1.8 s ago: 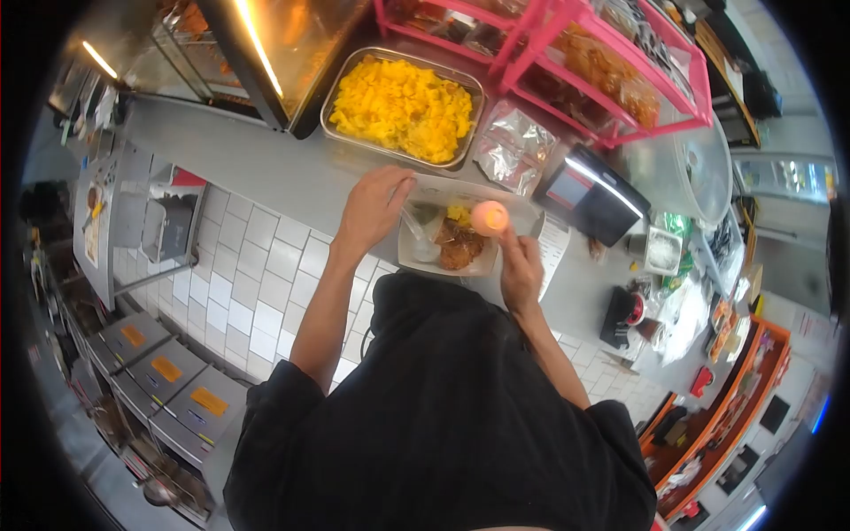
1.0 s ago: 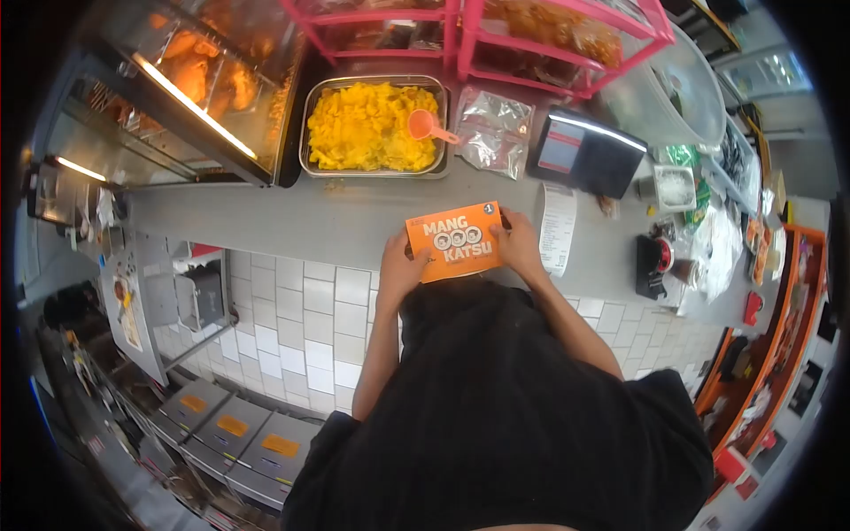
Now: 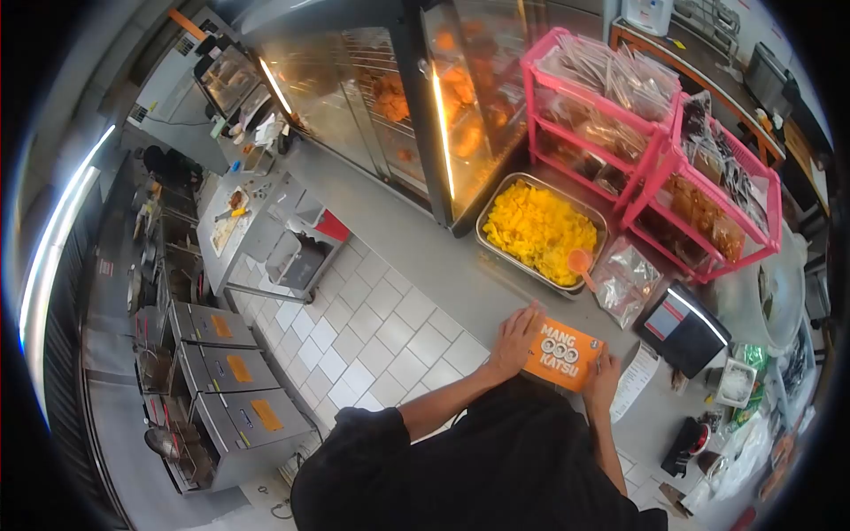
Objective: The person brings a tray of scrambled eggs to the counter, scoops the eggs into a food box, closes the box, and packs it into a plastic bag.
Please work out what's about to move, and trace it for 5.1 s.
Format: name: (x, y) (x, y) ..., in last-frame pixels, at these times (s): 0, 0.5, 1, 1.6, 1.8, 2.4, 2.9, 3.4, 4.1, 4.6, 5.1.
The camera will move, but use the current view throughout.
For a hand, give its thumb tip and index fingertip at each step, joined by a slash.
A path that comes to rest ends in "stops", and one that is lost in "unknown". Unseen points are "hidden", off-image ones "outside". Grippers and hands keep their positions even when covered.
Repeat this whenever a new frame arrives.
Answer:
orange Mang Katsu food box: (560, 353) (568, 349) (571, 351) (587, 361) (586, 361) (582, 357) (594, 351) (589, 352) (579, 348) stops
strip of clear tape: hidden hidden hidden hidden (683, 463) (677, 476) (604, 399) hidden hidden hidden hidden
left hand: (536, 340)/(543, 316) (541, 371)/(570, 353) (542, 377)/(565, 371) (568, 379)/(584, 368) (568, 379)/(583, 368) (565, 376)/(580, 365) (581, 378)/(589, 360) (583, 361)/(584, 349) (383, 122)/(360, 121) (373, 166)/(373, 146) (379, 172)/(379, 152)
right hand: (588, 364)/(602, 347) (577, 386)/(581, 357) (587, 393)/(585, 376) (687, 466)/(680, 465) (688, 468)/(682, 465) (672, 480)/(670, 478) (611, 406)/(625, 403) (582, 371)/(603, 368) (623, 410)/(635, 405) (615, 387)/(628, 375) (619, 392)/(634, 383)

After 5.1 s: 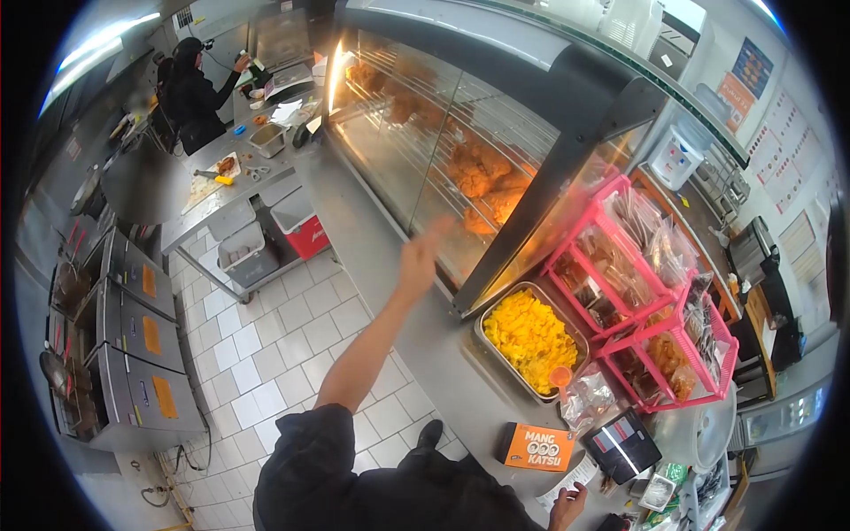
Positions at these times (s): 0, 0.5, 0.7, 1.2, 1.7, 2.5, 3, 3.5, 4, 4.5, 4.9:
left hand: (439, 240)/(441, 218) (400, 171)/(395, 152) (417, 155)/(408, 150) (562, 474)/(558, 464) outside outside outside outside outside/(461, 526) (427, 527)/(422, 525) outside
right hand: (565, 488)/(578, 483) (571, 521)/(580, 520) outside outside outside outside (623, 527)/(624, 523) (624, 527)/(626, 522) (612, 524)/(616, 514) (585, 530)/(592, 515) outside

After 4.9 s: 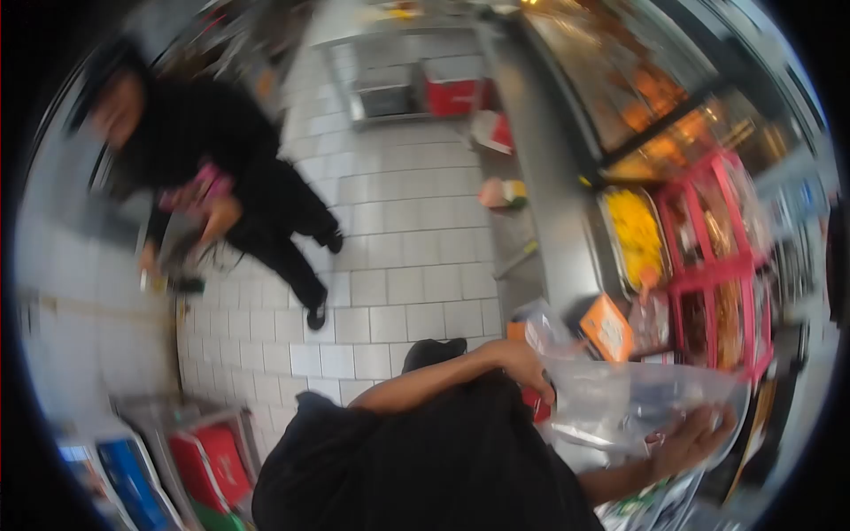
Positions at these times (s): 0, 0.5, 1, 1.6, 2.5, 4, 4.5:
clear plastic bag: (631, 398) (631, 399) (605, 436) (559, 356) (557, 371) (573, 448) (597, 416)
left hand: (546, 405)/(577, 374) (557, 372)/(585, 360) (576, 368)/(571, 375) (521, 337)/(519, 323) (527, 315)/(517, 321) (560, 411)/(570, 420) (591, 374)/(596, 365)
right hand: (709, 413)/(722, 404) (686, 428)/(695, 422) (650, 481)/(656, 479) (587, 416)/(597, 402) (555, 432)/(569, 413) (582, 468)/(590, 462) (600, 465)/(608, 455)

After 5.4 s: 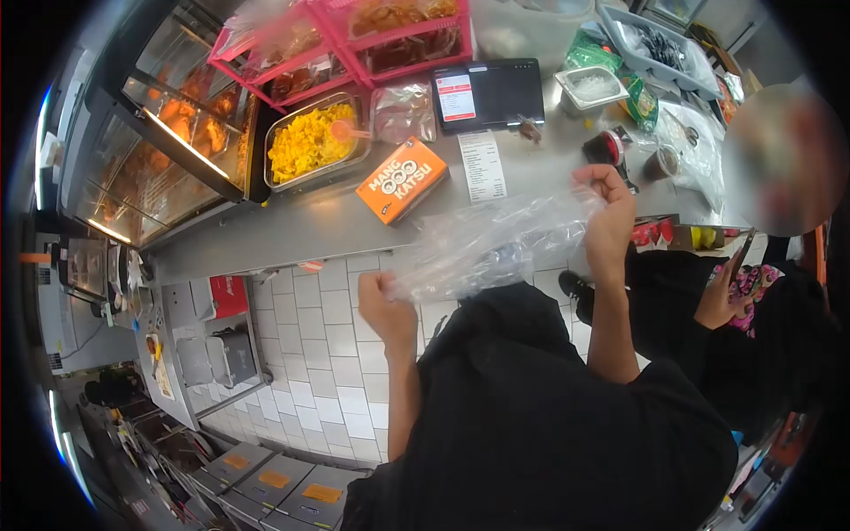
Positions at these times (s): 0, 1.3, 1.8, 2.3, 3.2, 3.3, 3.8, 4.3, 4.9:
orange Mang Katsu food box: (402, 179) (402, 179) (402, 179) (402, 179) (569, 135) (564, 168) (550, 184) (554, 191) (554, 191)
clear plastic bag: (491, 248) (617, 195) (594, 190) (584, 164) (576, 183) (582, 179) (556, 166) (569, 153) (580, 157)
left hand: (398, 281)/(389, 279) (571, 212)/(588, 229) (547, 213)/(534, 177) (545, 190)/(535, 159) (551, 198)/(541, 161) (550, 195)/(539, 155) (511, 185)/(502, 157) (497, 160)/(501, 145) (544, 183)/(535, 165)
right hand: (576, 188)/(577, 174) (663, 183)/(672, 158) (595, 191)/(580, 175) (536, 177)/(510, 152) (596, 164)/(559, 89) (587, 193)/(565, 121) (581, 194)/(564, 147) (636, 171)/(642, 166) (627, 133)/(624, 126)

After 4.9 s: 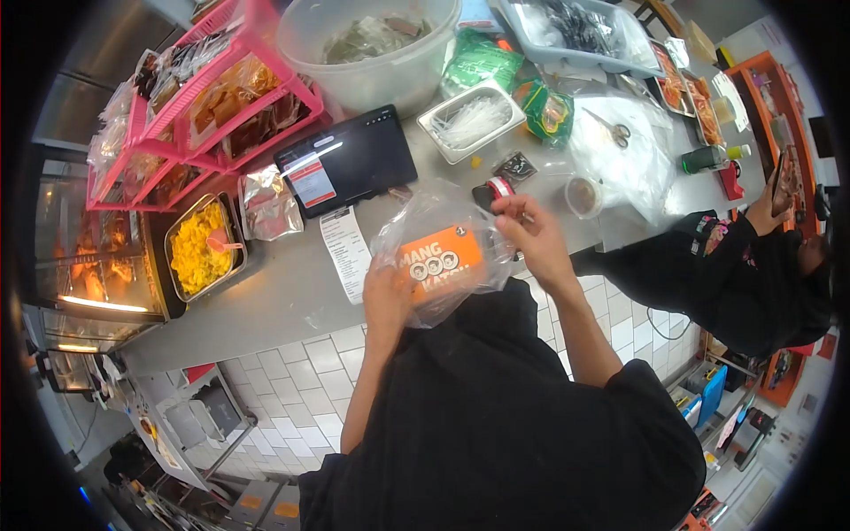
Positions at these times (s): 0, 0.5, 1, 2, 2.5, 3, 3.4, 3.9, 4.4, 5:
clear plastic bag: (442, 255) (413, 268) (416, 275) (431, 254) (428, 231) (412, 230) (412, 240) (415, 247) (416, 253) (375, 298)
wrapped black cutlery packet: hidden hidden hidden hidden hidden hidden (574, 22) (581, 29) outside (453, 261)
left hand: (411, 279)/(398, 259) (327, 307)/(327, 276) (363, 324)/(361, 284) (307, 311)/(283, 284) (313, 298)/(304, 259) (303, 302)/(299, 265) (309, 311)/(302, 273) (315, 316)/(305, 275) (321, 313)/(304, 269) (424, 359)/(421, 298)
right hand: (498, 225)/(497, 208) (526, 238)/(532, 222) (425, 256)/(411, 238) (614, 104)/(614, 97) (524, 28)/(535, 20) (543, 11)/(553, 17) (567, 19)/(572, 22) (591, 35)/(601, 35) outside (436, 251)/(428, 242)

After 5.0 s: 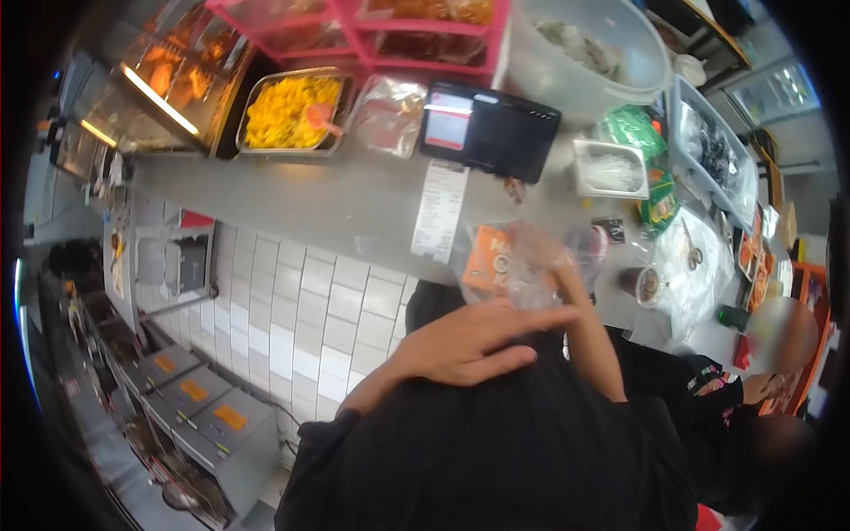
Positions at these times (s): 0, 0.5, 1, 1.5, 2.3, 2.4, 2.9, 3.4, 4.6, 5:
clear plastic bag: (518, 269) (503, 279) (528, 268) (560, 282) (506, 265) (508, 280) (514, 291) (518, 272) (541, 244) (547, 240)
left hand: (526, 346)/(563, 294) (514, 366)/(555, 328) (491, 365)/(524, 320) (458, 279)/(465, 223) (491, 270)/(490, 257) (482, 280)/(483, 261) (502, 320)/(512, 246) (430, 261)/(417, 244) (489, 209)/(453, 172) (491, 202)/(457, 166)
right hand: (520, 255)/(517, 243) (534, 238)/(535, 238) (523, 255)/(517, 236) (636, 377)/(659, 321) (540, 303)/(557, 275) (540, 311)/(553, 278) (521, 273)/(518, 250) (679, 305)/(677, 294) (734, 179)/(734, 181) (722, 176)/(725, 179)

